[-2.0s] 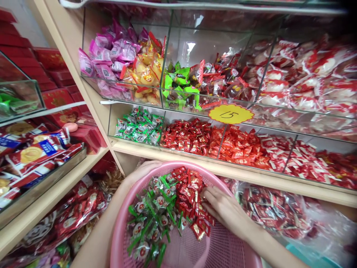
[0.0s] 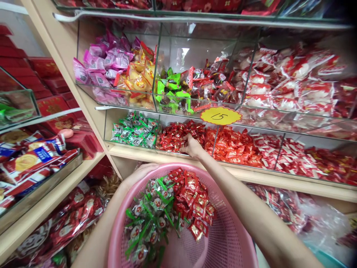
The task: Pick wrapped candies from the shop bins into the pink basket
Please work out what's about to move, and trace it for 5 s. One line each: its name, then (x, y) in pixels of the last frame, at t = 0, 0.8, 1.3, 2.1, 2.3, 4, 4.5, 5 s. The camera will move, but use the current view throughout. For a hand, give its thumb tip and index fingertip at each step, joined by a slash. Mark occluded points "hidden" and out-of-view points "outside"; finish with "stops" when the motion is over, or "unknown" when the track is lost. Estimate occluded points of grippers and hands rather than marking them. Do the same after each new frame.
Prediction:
pink plastic basket: (181, 223) (181, 227) (182, 223) (183, 220) (182, 221) hidden (190, 235) (210, 259)
red and gold wrapped candy: hidden (206, 182) (207, 193) hidden hidden hidden hidden hidden
right hand: (182, 150)/(183, 140) (209, 185)/(207, 182) (212, 193)/(205, 191) (187, 147)/(189, 142) (185, 148)/(189, 142) (228, 207)/(228, 193) (271, 255)/(260, 234) outside/(284, 250)

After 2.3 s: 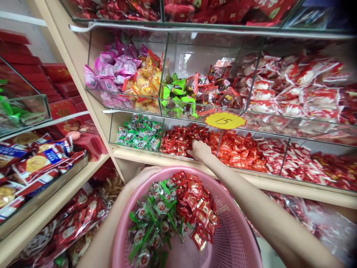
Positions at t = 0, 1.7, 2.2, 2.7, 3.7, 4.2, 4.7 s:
pink plastic basket: (186, 226) hidden (194, 240) (216, 267) (257, 264) (243, 238) (239, 234)
right hand: (189, 151)/(193, 146) (234, 213)/(234, 199) (280, 265)/(267, 242) outside/(294, 261) (310, 218)/(293, 212) (284, 200)/(271, 198) (270, 193)/(263, 191)

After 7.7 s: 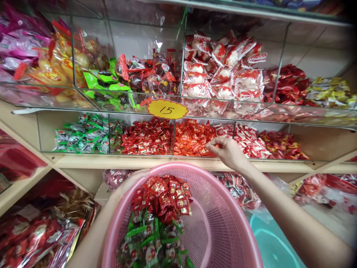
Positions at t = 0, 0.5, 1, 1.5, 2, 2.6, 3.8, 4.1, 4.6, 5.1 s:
orange wrapped candy: (208, 150) (204, 210) (199, 211) (194, 210) stops
orange wrapped candy: hidden hidden hidden hidden (202, 149) (197, 166) (192, 197) (192, 197) (192, 197) hidden
orange wrapped candy: hidden hidden hidden hidden hidden hidden hidden (187, 150) (193, 166) (194, 195)
right hand: (206, 143)/(208, 149) (205, 201)/(205, 209) (200, 201)/(197, 206) (208, 146)/(208, 150) (204, 148)/(205, 153) (207, 162)/(209, 168) (195, 150)/(194, 153) (185, 151)/(188, 156) (202, 164)/(200, 166) (194, 185)/(197, 195)

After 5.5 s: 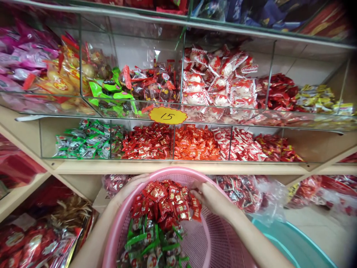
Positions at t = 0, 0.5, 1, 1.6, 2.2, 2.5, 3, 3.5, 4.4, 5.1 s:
orange wrapped candy: hidden hidden (216, 156) (200, 179) (203, 204) (198, 203) (198, 203) (198, 203) (198, 203) hidden
orange wrapped candy: hidden hidden hidden hidden hidden hidden hidden (206, 156) (197, 173) (197, 199)
right hand: (193, 191)/(194, 197) (221, 154)/(225, 163) (215, 152)/(220, 162) (208, 174)/(209, 182) (208, 196)/(206, 205) (202, 184)/(201, 187) (211, 152)/(202, 151) (211, 154)/(201, 152) (202, 178)/(199, 175) (203, 196)/(201, 201)

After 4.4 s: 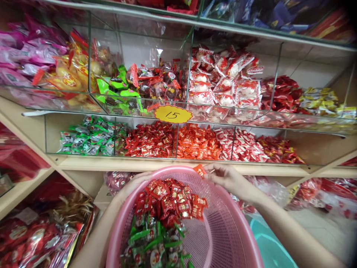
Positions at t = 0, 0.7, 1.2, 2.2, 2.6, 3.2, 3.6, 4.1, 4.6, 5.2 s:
orange wrapped candy: (200, 171) (199, 197) stops
orange wrapped candy: hidden hidden hidden (216, 155) (208, 180) (206, 205) (208, 206) (207, 250) stops
orange wrapped candy: hidden hidden hidden hidden hidden hidden hidden hidden (213, 146) (204, 188)
right hand: (205, 177)/(202, 173) (205, 195)/(203, 199) (221, 152)/(218, 154) (219, 153)/(220, 157) (215, 184)/(220, 193) (216, 204)/(216, 210) (217, 204)/(217, 210) (219, 151)/(219, 157) (213, 144)/(214, 144) (217, 194)/(214, 196)

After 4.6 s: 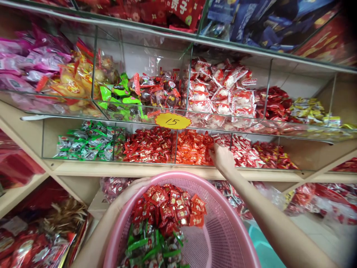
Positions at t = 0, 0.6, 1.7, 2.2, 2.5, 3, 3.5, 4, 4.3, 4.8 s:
pink plastic basket: (182, 227) (182, 229) (180, 226) (180, 228) (181, 234) (182, 238) (181, 239) (181, 238) stops
orange wrapped candy: (196, 220) (196, 220) (196, 220) (196, 220) (196, 220) (196, 220) (197, 234) (197, 248) (197, 255) (204, 236)
orange wrapped candy: (211, 151) (203, 194) (204, 235) (204, 235) (204, 235) (204, 235) (204, 235) (204, 235) hidden hidden
orange wrapped candy: hidden hidden hidden (215, 154) (204, 174) (199, 204) (197, 204) (197, 204) (197, 204) hidden
right hand: (211, 149)/(212, 150) (216, 200)/(213, 203) (214, 152)/(208, 148) (217, 154)/(213, 153) (215, 172)/(210, 174) (213, 206)/(209, 210) unknown

